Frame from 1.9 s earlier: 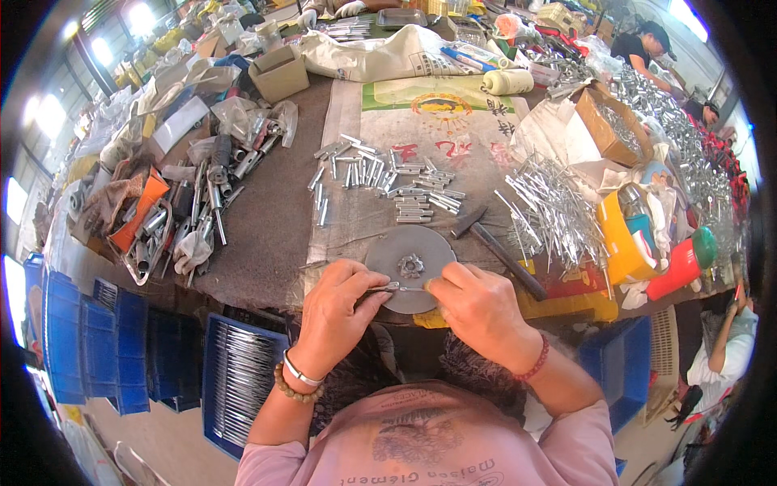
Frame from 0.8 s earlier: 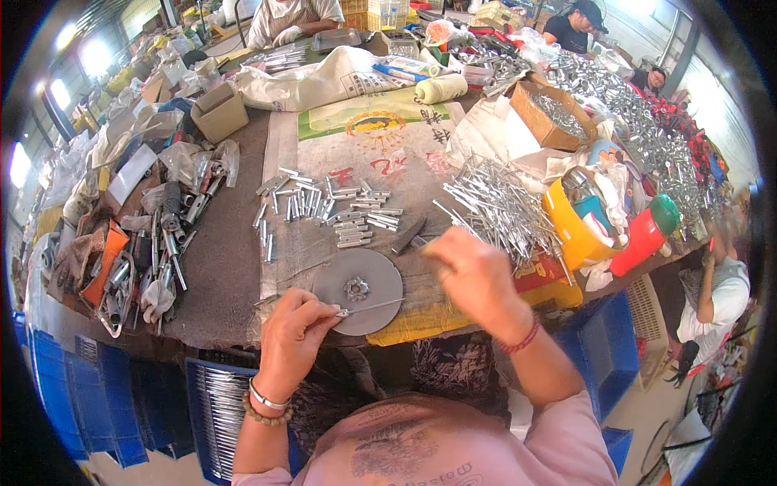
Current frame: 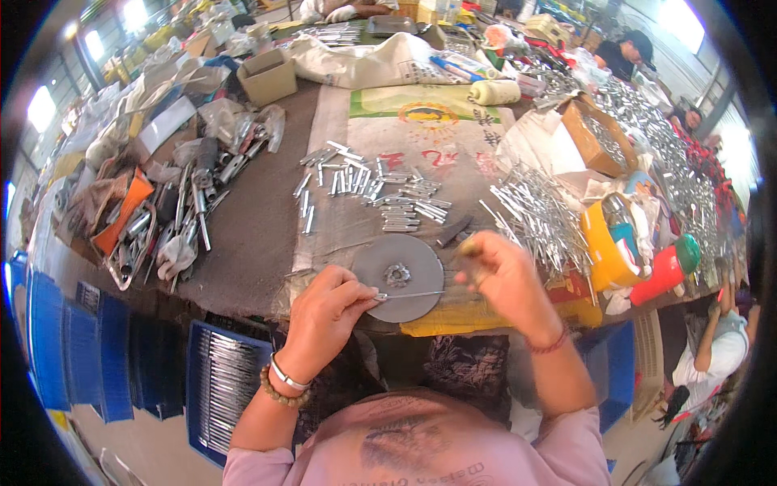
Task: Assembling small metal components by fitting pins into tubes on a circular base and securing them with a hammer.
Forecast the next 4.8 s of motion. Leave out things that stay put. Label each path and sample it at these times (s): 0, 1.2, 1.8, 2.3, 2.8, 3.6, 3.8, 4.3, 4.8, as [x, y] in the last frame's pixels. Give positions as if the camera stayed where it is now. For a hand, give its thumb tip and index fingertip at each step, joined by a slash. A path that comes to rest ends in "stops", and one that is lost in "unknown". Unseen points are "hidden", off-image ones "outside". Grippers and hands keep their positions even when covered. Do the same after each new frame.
dark-handled hammer: [464, 239] [477, 250] [425, 309] [435, 311] [472, 315] [435, 273] [448, 280] stops
metal tube with fitted pin: [399, 295] [403, 296] [384, 298] [384, 295] [395, 294] [394, 299] [393, 315] [383, 321] [302, 331]
left hand: [369, 304]/[370, 293] [375, 304]/[372, 294] [371, 306]/[370, 294] [371, 303]/[370, 290] [373, 304]/[367, 292] [371, 309]/[368, 295] [369, 317]/[373, 295] [357, 325]/[339, 289] [300, 331]/[277, 301]
right hand: [462, 273]/[461, 259] [487, 269]/[477, 240] [433, 320]/[412, 302] [438, 323]/[422, 297] [468, 327]/[475, 299] [447, 301]/[434, 281] [427, 338]/[430, 322] [396, 370]/[398, 356] [410, 333]/[412, 302]

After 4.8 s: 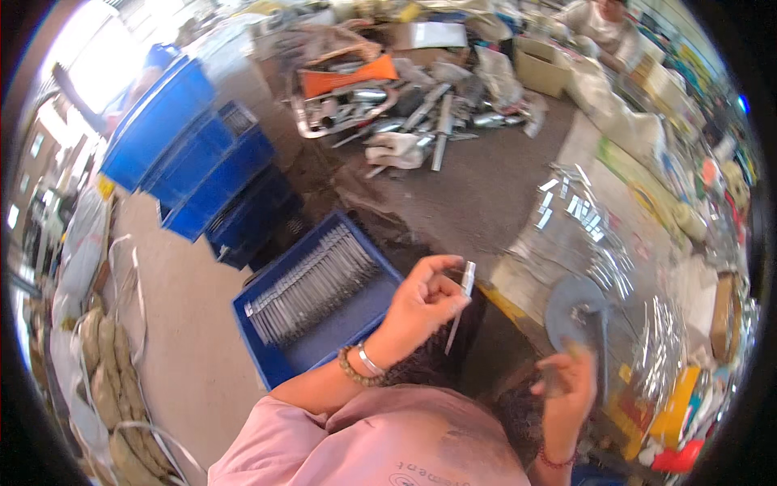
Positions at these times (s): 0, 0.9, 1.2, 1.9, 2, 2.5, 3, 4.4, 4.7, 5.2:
short silver metal tube: hidden hidden hidden [546, 230] [548, 260] [534, 304] [532, 310] [540, 321] stops
left hand: [465, 300]/[457, 259] [309, 249]/[297, 243] [433, 194]/[430, 180] [550, 237]/[554, 217] [548, 270]/[555, 250] [527, 311]/[535, 301] [521, 310]/[530, 303] [531, 324]/[538, 313] stops
right hand: [546, 364]/[563, 340] [550, 355]/[556, 336] [545, 360]/[549, 346] [620, 367]/[640, 346] [618, 361]/[638, 341] [568, 336]/[579, 326] [552, 339]/[559, 337] [567, 355]/[568, 354] [565, 350]/[567, 348] [637, 365]/[641, 358]

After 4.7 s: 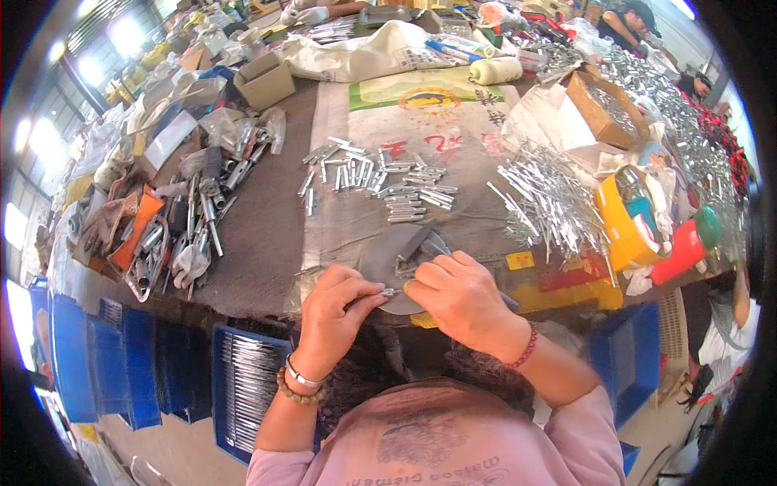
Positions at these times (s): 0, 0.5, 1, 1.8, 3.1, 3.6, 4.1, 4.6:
dark-handled hammer: [439, 249] [439, 249] [439, 249] [439, 249] [443, 274] [441, 303] [449, 255] [454, 242]
thin silver metal pin: [399, 292] [411, 289] [397, 289] hidden [418, 284] [430, 281] [423, 288] [425, 287]
right hand: [425, 301]/[425, 299] [532, 241]/[530, 233] [510, 246]/[511, 242] [413, 282]/[403, 272] [465, 294]/[446, 261] [453, 312]/[436, 297] [460, 268]/[443, 240] [469, 308]/[467, 299]

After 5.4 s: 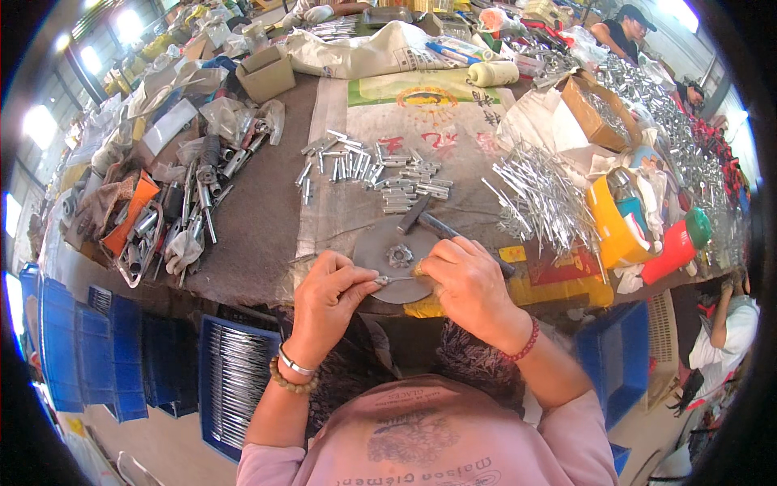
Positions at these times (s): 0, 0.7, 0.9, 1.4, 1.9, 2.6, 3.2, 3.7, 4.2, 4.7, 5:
dark-handled hammer: [447, 232] [447, 232] [447, 232] [447, 232] [447, 232] [447, 232] [447, 232] [447, 232] [456, 240] [450, 281] [436, 291]
thin silver metal pin: [404, 278] [405, 279] [400, 275] [422, 269] [407, 270] [410, 272] hidden hidden [421, 266] [413, 271] [430, 268]
right hand: [432, 278]/[426, 272] [433, 276]/[423, 273] [431, 271]/[421, 267] [455, 304]/[450, 292] [431, 312]/[440, 293] [433, 285]/[435, 270] [404, 273]/[402, 264] [405, 294]/[399, 282] [470, 259]/[457, 227] [456, 297]/[440, 272] [446, 303]/[419, 278]

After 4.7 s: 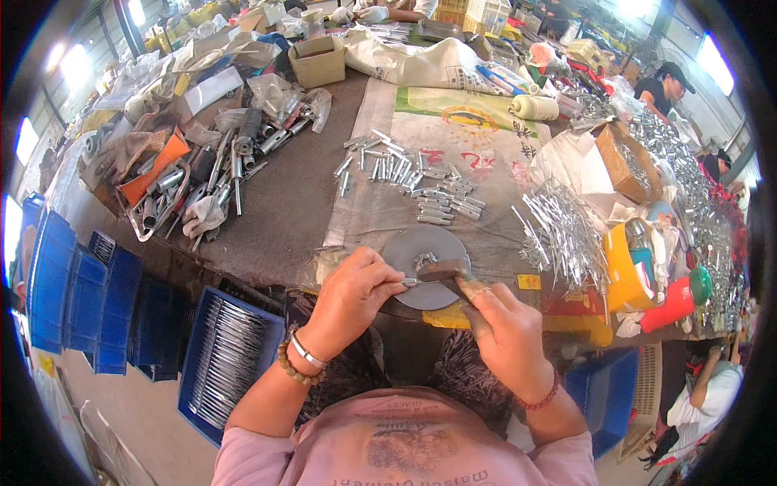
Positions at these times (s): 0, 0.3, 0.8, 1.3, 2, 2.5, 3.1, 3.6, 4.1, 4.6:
dark-handled hammer: [471, 295] [457, 302] [466, 258] [476, 262] stops
short silver metal tube: [408, 282] [405, 281] [408, 288] [402, 292] [315, 289] [217, 339] hidden hidden hidden hidden
thin silver metal pin: [435, 281] [452, 280] [439, 286] [414, 324] [333, 331] [233, 348] hidden hidden hidden hidden
handful of silver metal tubes: hidden hidden hidden hidden hidden hidden hidden [357, 161] [366, 182] [380, 215]
left hand: [396, 289]/[397, 276] [400, 290]/[396, 278] [396, 293]/[396, 280] [387, 304]/[390, 275] [321, 307]/[295, 278] [226, 337]/[213, 334] [180, 263]/[179, 262] [319, 179]/[314, 168] [344, 187]/[337, 180] [348, 232]/[348, 220]
right hand: [472, 312]/[464, 285] [462, 315]/[445, 287] [473, 284]/[464, 255] [421, 354]/[424, 330] [439, 317]/[445, 291] [462, 290]/[466, 272] [434, 311]/[429, 298] [396, 302]/[394, 279] [402, 306]/[400, 281] [428, 314]/[428, 296]

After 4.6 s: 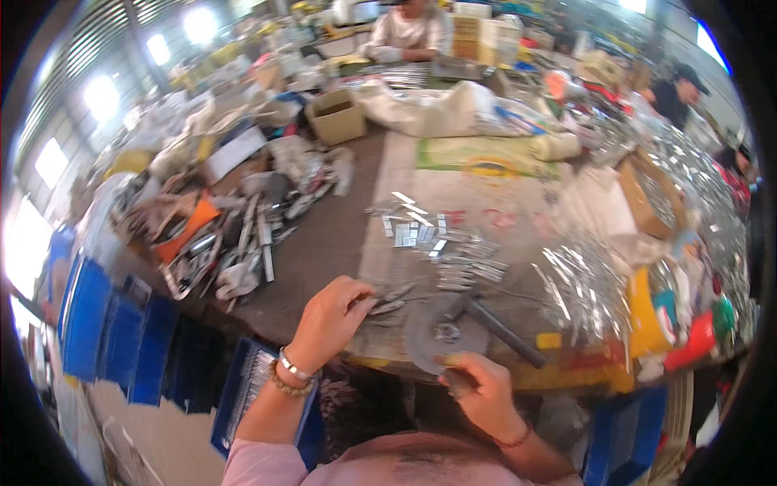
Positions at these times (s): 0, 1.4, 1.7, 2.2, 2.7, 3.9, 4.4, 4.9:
short silver metal tube: hidden hidden hidden hidden hidden [379, 328] [405, 345] hidden
left hand: [366, 304]/[365, 291] [399, 273]/[388, 263] [374, 242]/[376, 243] [374, 273]/[369, 267] [382, 251]/[369, 245] [394, 332]/[397, 323] [408, 350]/[413, 342] [401, 332]/[400, 321]
right hand: [442, 378]/[442, 363] [434, 382]/[434, 372] [433, 382]/[436, 372] [434, 382]/[430, 370] [408, 373]/[408, 356] [450, 384]/[448, 366] [510, 270]/[512, 262] [498, 284]/[505, 279]

